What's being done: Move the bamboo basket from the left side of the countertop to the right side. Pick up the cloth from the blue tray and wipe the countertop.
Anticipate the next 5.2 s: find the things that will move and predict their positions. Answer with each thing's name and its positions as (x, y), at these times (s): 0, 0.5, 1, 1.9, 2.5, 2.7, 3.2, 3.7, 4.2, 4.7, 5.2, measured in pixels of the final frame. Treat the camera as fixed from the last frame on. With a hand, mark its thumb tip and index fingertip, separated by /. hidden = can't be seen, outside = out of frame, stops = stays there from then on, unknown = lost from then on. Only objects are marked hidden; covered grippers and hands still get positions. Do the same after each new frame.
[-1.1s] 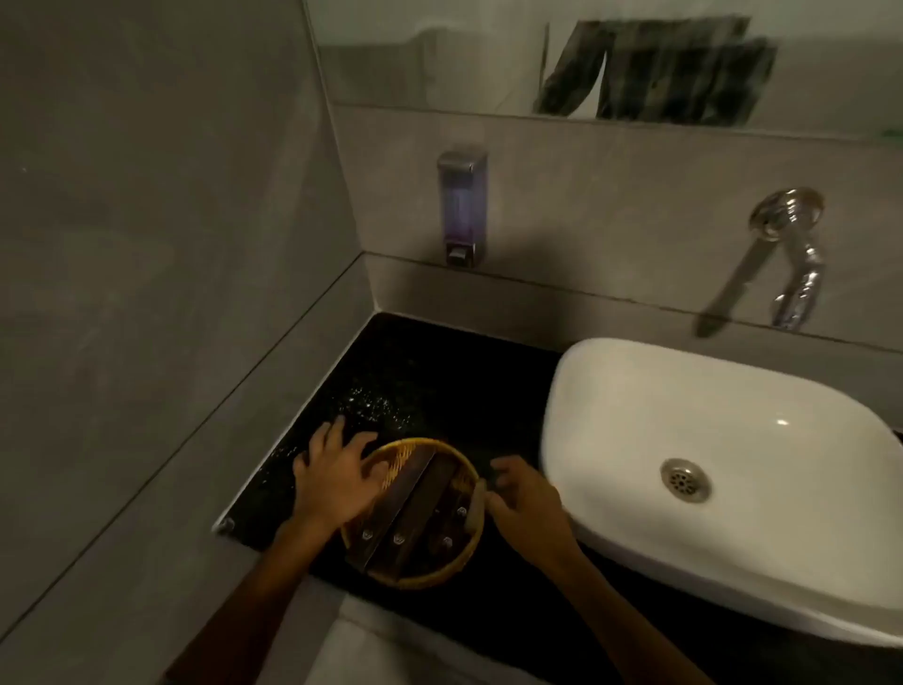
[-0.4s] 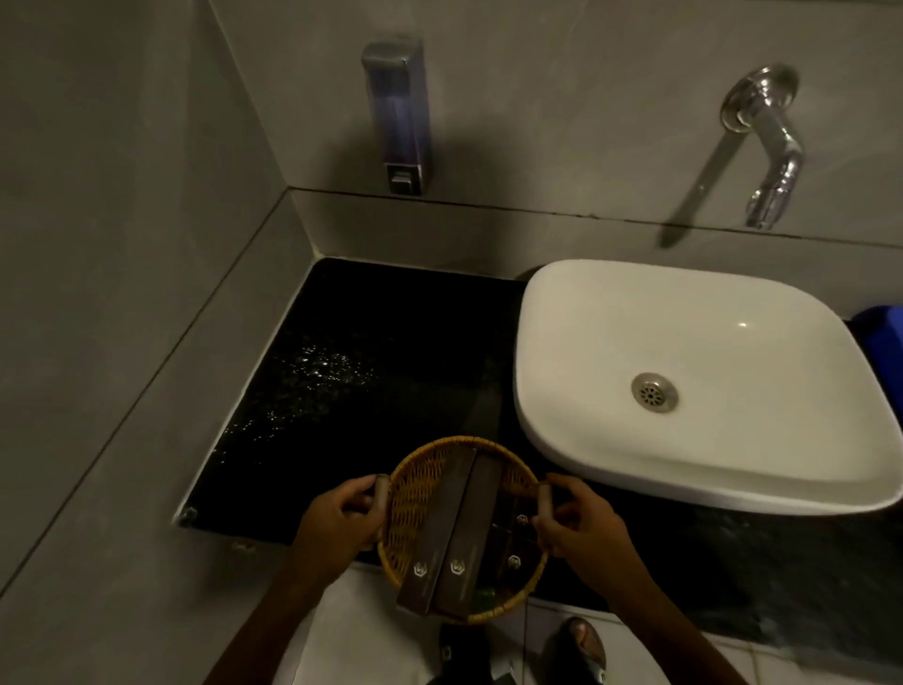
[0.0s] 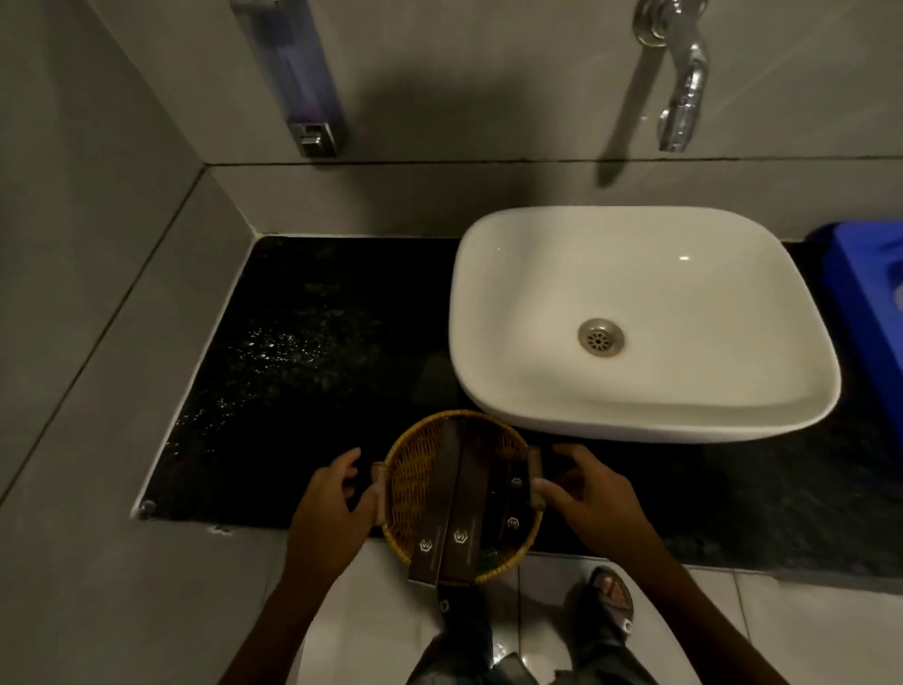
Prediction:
green cloth: hidden outside outside (432, 358) (333, 401) (345, 355) (266, 370) (294, 288) (340, 348) (172, 467) (271, 451)
left hand: (382, 479)/(367, 443) outside outside (409, 345)/(375, 313) (289, 446)/(275, 420) (292, 446)/(277, 419) (295, 448)/(278, 422) (298, 449)/(279, 419) (222, 515)/(201, 485) (182, 568)/(155, 528) (187, 522)/(184, 484)
right hand: (545, 481)/(554, 455) outside outside (434, 359)/(440, 319) (318, 428)/(311, 388) (332, 369)/(332, 336) (265, 389)/(264, 353) (275, 308)/(289, 278) (317, 368)/(338, 333) (146, 507)/(159, 458) (249, 482)/(272, 434)

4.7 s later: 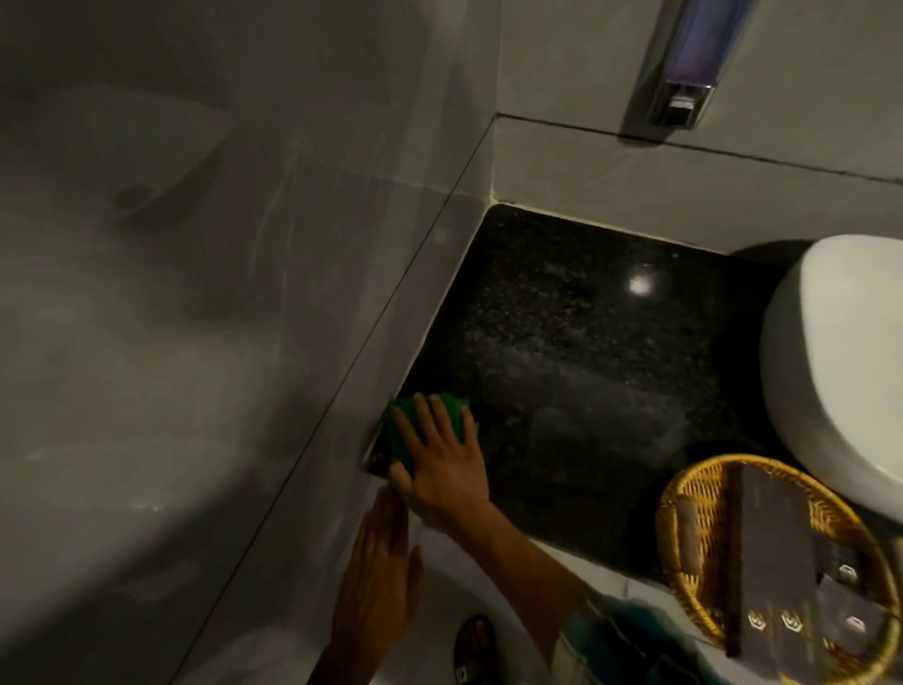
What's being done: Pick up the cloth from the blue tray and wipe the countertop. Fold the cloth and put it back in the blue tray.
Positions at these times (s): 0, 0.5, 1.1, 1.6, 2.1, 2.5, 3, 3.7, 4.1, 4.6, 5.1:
round woven bamboo basket with toiletries: (776, 568) (776, 568) (776, 568) (776, 568) (776, 568) (776, 568) (776, 568) (776, 568) (757, 568) (607, 475) (601, 481)
green cloth: (427, 427) (546, 442) (653, 355) (571, 406) (584, 416) (754, 405) (693, 398) (678, 351) (678, 351) (678, 351) (647, 341)
left hand: (421, 541)/(396, 487) (438, 492)/(433, 448) (508, 405)/(498, 378) (514, 389)/(503, 381) (569, 424)/(547, 408) (715, 372)/(707, 365) (663, 411)/(650, 377) (652, 429)/(632, 400) (709, 528)/(690, 486) (565, 426)/(555, 400) (628, 343)/(588, 330)
right hand: (390, 461)/(397, 410) (497, 466)/(523, 420) (610, 346)/(645, 331) (524, 422)/(537, 379) (596, 443)/(601, 424) (774, 408)/(783, 366) (696, 412)/(683, 401) (777, 474)/(758, 449) (871, 590)/(878, 544) (708, 485)/(709, 462) (655, 365)/(658, 360)

